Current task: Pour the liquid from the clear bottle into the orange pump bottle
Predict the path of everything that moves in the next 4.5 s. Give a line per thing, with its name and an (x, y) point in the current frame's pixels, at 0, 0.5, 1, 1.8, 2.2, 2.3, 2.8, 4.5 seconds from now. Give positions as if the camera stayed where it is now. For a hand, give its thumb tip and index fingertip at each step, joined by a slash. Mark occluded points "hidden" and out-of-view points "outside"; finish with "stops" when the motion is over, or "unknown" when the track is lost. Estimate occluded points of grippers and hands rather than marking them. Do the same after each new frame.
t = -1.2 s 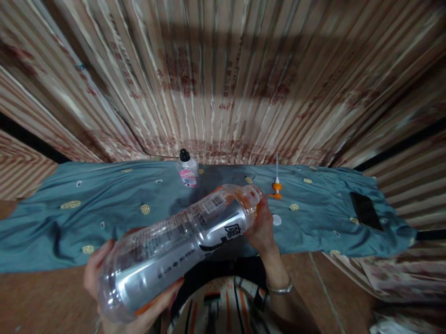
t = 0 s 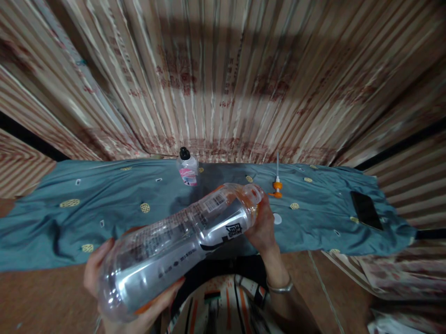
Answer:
clear plastic bottle with silver label: (181, 248) (181, 248) (181, 248) (182, 247) (183, 241) (184, 240) (196, 227) hidden
left hand: (176, 269)/(103, 246) (176, 269)/(101, 244) (175, 269)/(101, 243) (178, 267)/(106, 239) (178, 265)/(116, 232) (176, 265)/(123, 230) (179, 252)/(144, 224) unknown

